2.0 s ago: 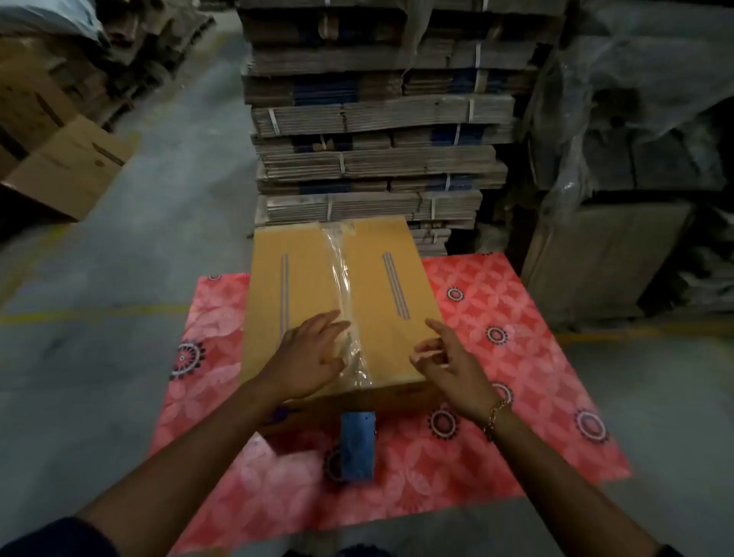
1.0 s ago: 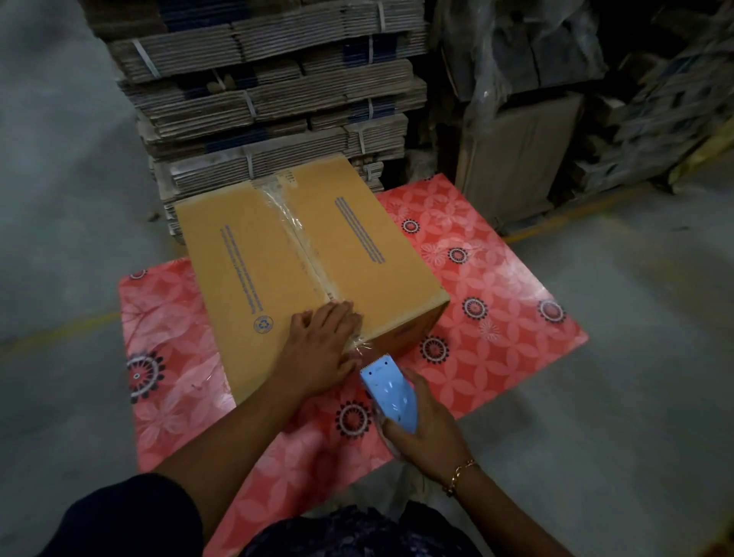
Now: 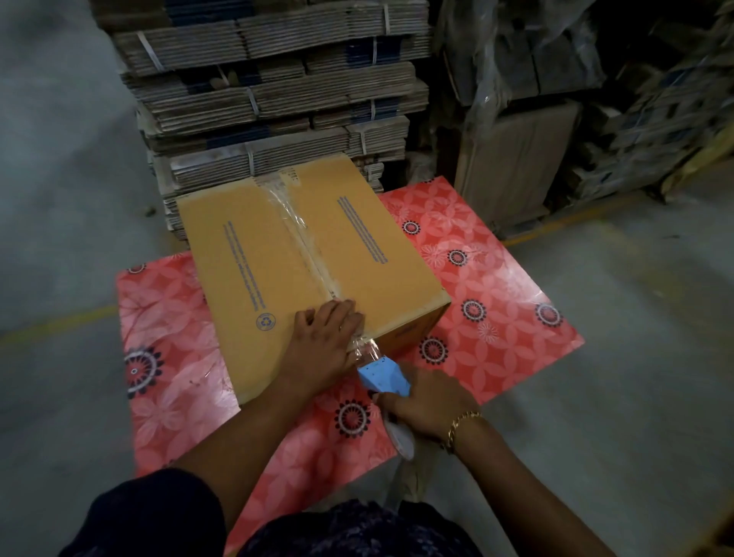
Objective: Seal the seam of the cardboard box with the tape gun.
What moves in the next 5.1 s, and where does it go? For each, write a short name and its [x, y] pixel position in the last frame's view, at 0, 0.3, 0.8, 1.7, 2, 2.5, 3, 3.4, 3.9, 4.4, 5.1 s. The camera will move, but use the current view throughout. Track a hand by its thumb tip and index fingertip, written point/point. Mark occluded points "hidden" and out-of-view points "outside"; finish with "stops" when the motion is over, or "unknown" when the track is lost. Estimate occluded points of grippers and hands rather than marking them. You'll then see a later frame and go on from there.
blue tape gun with clear tape roll: [390, 396] [421, 440] [376, 409] stops
left hand: [365, 348]/[355, 317] [364, 348]/[353, 317] [365, 347]/[354, 315] [357, 355]/[371, 333] [355, 353]/[363, 352] [360, 371]/[354, 352] [364, 338]/[346, 313] [349, 372]/[345, 312] [358, 346]/[335, 314] [353, 366]/[334, 312] [352, 346]/[334, 320]
right hand: [378, 393]/[389, 373] [402, 447]/[417, 429] [394, 440]/[372, 402] [382, 355]/[376, 358] [377, 352]/[374, 358] [372, 348]/[375, 358] [384, 332]/[381, 290] [382, 340]/[370, 293] [366, 340]/[351, 298] [370, 351]/[349, 296] [362, 344]/[343, 305]

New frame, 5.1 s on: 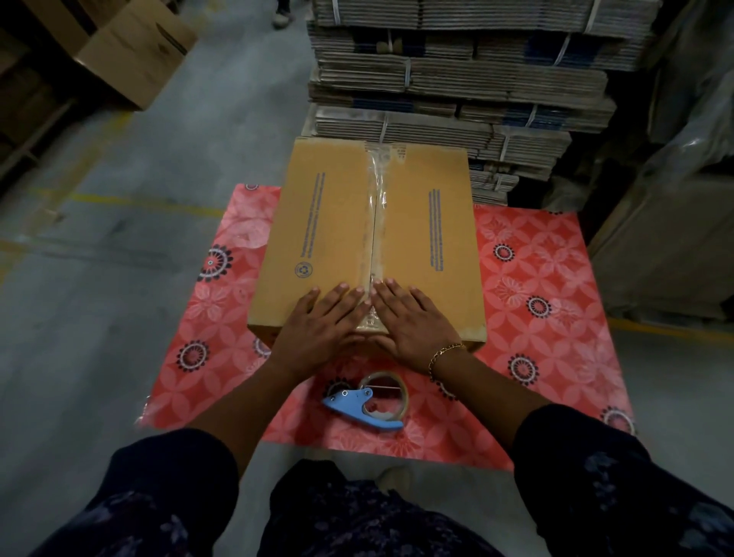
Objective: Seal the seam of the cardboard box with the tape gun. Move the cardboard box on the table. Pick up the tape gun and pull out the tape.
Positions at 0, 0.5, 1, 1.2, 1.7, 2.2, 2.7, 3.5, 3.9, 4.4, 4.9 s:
brown cardboard box: [374, 241] [374, 241] [354, 247] [313, 241] [292, 243] stops
blue tape gun with clear tape roll: [370, 403] [370, 403] [370, 403] [370, 403] [370, 403] [377, 411] [473, 346] [629, 328] [601, 313] [497, 275] [379, 279]
left hand: [362, 331]/[361, 299] [318, 310]/[301, 276] [247, 279]/[241, 271] [200, 278]/[196, 273] [223, 287]/[215, 264] [320, 317]/[325, 311] [461, 338]/[504, 379] [595, 322]/[644, 331] [568, 297]/[597, 317] [482, 270]/[509, 282] [360, 279]/[367, 266]
right hand: [373, 335]/[377, 290] [432, 300]/[461, 268] [420, 293]/[433, 298] [375, 291]/[394, 285] [407, 360]/[421, 372] [397, 403]/[405, 416] [507, 325]/[509, 294] [637, 422]/[585, 418] [596, 386]/[586, 410] [503, 396]/[505, 418] [384, 349]/[382, 366]

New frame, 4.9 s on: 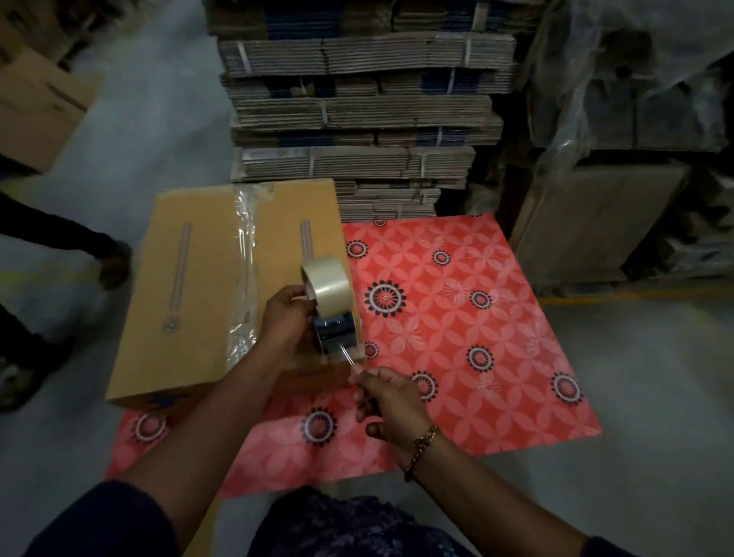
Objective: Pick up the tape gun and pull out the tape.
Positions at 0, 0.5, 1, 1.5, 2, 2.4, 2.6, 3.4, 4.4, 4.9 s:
left hand: [314, 309]/[318, 295] [302, 340]/[299, 321] [336, 370]/[336, 367] [338, 370]/[339, 369] [343, 377]/[336, 367] [336, 365]/[336, 372] [335, 362]/[334, 366] [340, 341]/[355, 363] [344, 360]/[350, 374] [311, 346]/[316, 352]
right hand: [349, 369]/[350, 384] [343, 372]/[343, 386] [358, 356]/[342, 385] [360, 369]/[359, 363] [361, 364]/[360, 362] [368, 352]/[366, 335] [361, 357]/[361, 362] [351, 351]/[357, 362] [363, 357]/[355, 363] [309, 321]/[333, 303]

